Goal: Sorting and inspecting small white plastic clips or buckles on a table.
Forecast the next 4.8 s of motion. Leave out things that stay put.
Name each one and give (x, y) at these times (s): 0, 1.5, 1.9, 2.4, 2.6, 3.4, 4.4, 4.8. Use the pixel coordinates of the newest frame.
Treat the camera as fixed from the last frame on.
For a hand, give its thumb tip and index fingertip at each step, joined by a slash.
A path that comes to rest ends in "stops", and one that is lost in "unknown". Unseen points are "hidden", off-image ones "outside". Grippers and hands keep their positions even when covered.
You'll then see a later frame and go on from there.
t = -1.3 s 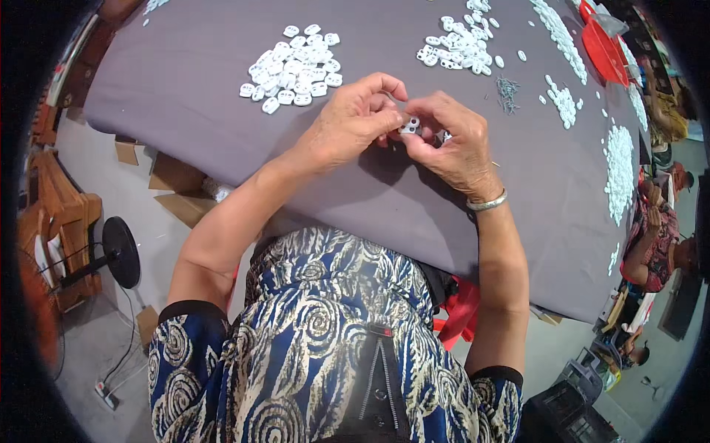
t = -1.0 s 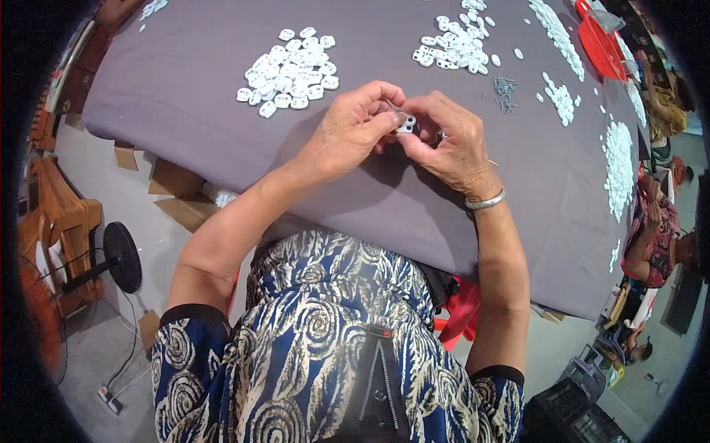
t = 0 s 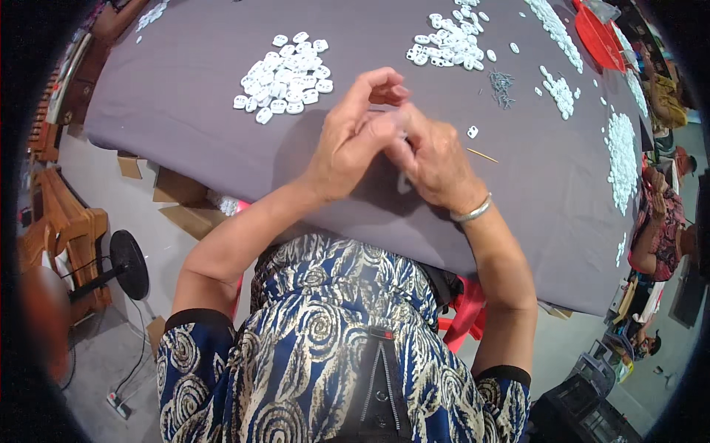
handful of white plastic buckle parts: (422, 51) (422, 51) (422, 56) (441, 106) stops
left hand: (399, 118)/(397, 79) (366, 90)/(363, 89) (299, 56)/(293, 48) (347, 78)/(345, 64) (371, 102)/(371, 90) (379, 113)/(379, 106) stops
right hand: (377, 141)/(396, 129) (376, 122)/(395, 113) (418, 56)/(419, 49) (470, 96)/(469, 89) (455, 104)/(456, 95) (449, 109)/(451, 100) (484, 90)/(487, 85) (484, 97)/(488, 98)

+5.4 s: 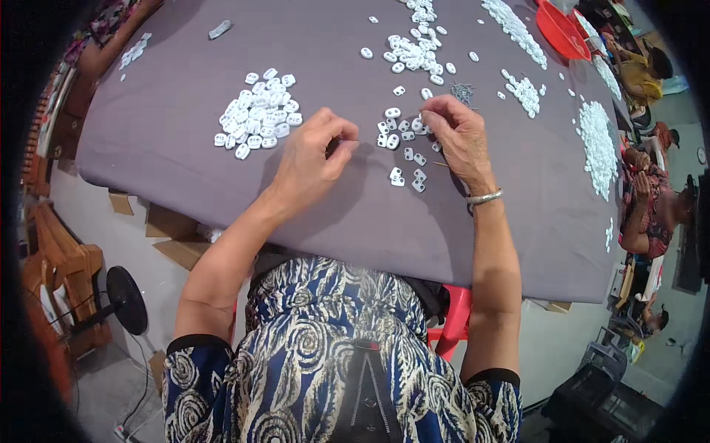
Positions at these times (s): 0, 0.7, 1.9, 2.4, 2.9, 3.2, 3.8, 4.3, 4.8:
left hand: (352, 145)/(351, 139) (350, 144)/(350, 137) (354, 144)/(353, 138) (353, 143)/(352, 137) (358, 142)/(360, 129) (374, 146)/(376, 125) (379, 147)/(382, 124) (372, 145)/(388, 136) (368, 148)/(366, 118)
right hand: (425, 115)/(423, 114) (421, 118)/(421, 118) (423, 132)/(428, 130) (416, 138)/(415, 130) (415, 134)/(417, 132) (410, 130)/(406, 132) (395, 140)/(387, 139) (389, 146)/(385, 148) (385, 145)/(384, 150)

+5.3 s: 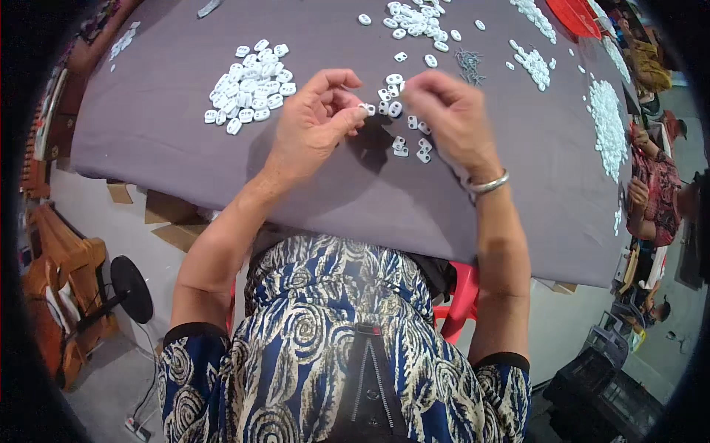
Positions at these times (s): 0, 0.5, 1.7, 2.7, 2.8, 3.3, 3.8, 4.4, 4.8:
small white two-hole insert: (367, 109) (370, 110) (383, 123) (382, 115) (382, 119) (384, 121) (379, 126) (373, 124) (372, 125)
left hand: (362, 111)/(360, 85) (365, 112)/(360, 82) (374, 120)/(372, 96) (376, 119)/(375, 89) (376, 123)/(373, 92) (376, 123)/(376, 92) (373, 127)/(373, 97) (368, 123)/(364, 104) (366, 123)/(363, 107)
right hand: (409, 95)/(407, 98) (430, 105)/(442, 107) (403, 102)/(400, 99) (392, 99)/(388, 102) (390, 104)/(387, 107) (388, 110)/(383, 110) (386, 113)/(387, 115) stops

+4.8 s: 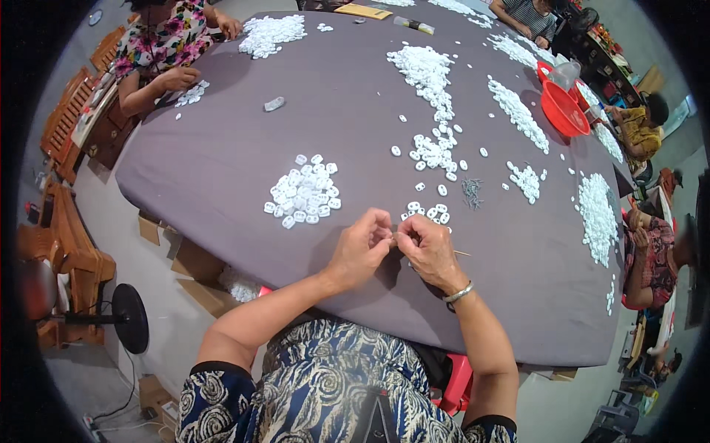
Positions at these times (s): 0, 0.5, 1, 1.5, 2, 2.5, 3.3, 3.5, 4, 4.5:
tiny metal spring: hidden hidden hidden hidden (389, 221) (392, 221) (393, 222) (399, 227) (401, 234) (401, 235)
left hand: (389, 239)/(387, 226) (389, 239)/(385, 228) (387, 238)/(384, 226) (388, 232)/(384, 221) (385, 227)/(381, 215) (386, 226)/(383, 213) (387, 228)/(384, 212) (390, 232)/(390, 214) stops
right hand: (402, 235)/(405, 235) (400, 236)/(404, 235) (399, 233)/(402, 231) (439, 204)/(432, 210) (436, 214)/(437, 210) (420, 228)/(421, 219) (409, 232)/(412, 220) (411, 226)/(410, 220) (410, 225)/(404, 221) (409, 226)/(405, 222)

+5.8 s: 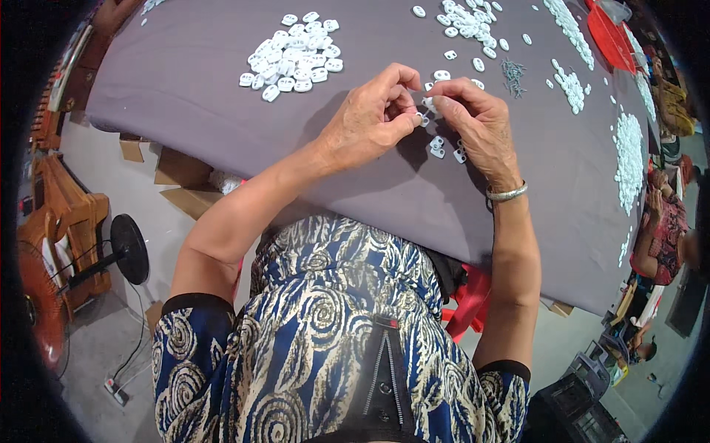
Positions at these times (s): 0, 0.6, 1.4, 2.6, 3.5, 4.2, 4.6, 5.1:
right hand: (438, 100)/(431, 95) (438, 99)/(430, 98) (445, 94)/(434, 94) (439, 98)/(432, 100) (430, 103)/(425, 103) (418, 113)/(426, 92) (414, 128)/(427, 100) (414, 130)/(424, 110)

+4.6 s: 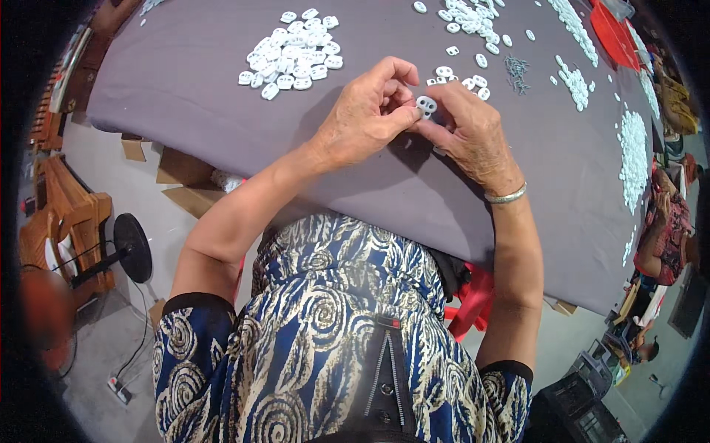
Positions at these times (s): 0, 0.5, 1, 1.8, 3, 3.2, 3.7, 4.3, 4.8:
white oval buckle shell: (426, 104) (425, 109) (424, 116) hidden hidden (360, 53) hidden hidden hidden
left hand: (416, 111)/(417, 84) (417, 112)/(419, 87) (417, 113)/(421, 90) (428, 112)/(436, 92) (427, 99)/(419, 102) (348, 52)/(350, 47) (368, 203)/(383, 132) (377, 238)/(400, 176) (320, 214)/(343, 146)
right hand: (416, 126)/(428, 97) (416, 127)/(425, 107) (408, 132)/(426, 112) (394, 140)/(412, 129) (404, 113)/(428, 109) (440, 89)/(461, 94) (481, 71)/(482, 82) (634, 213)/(626, 141) (641, 329)/(639, 331)

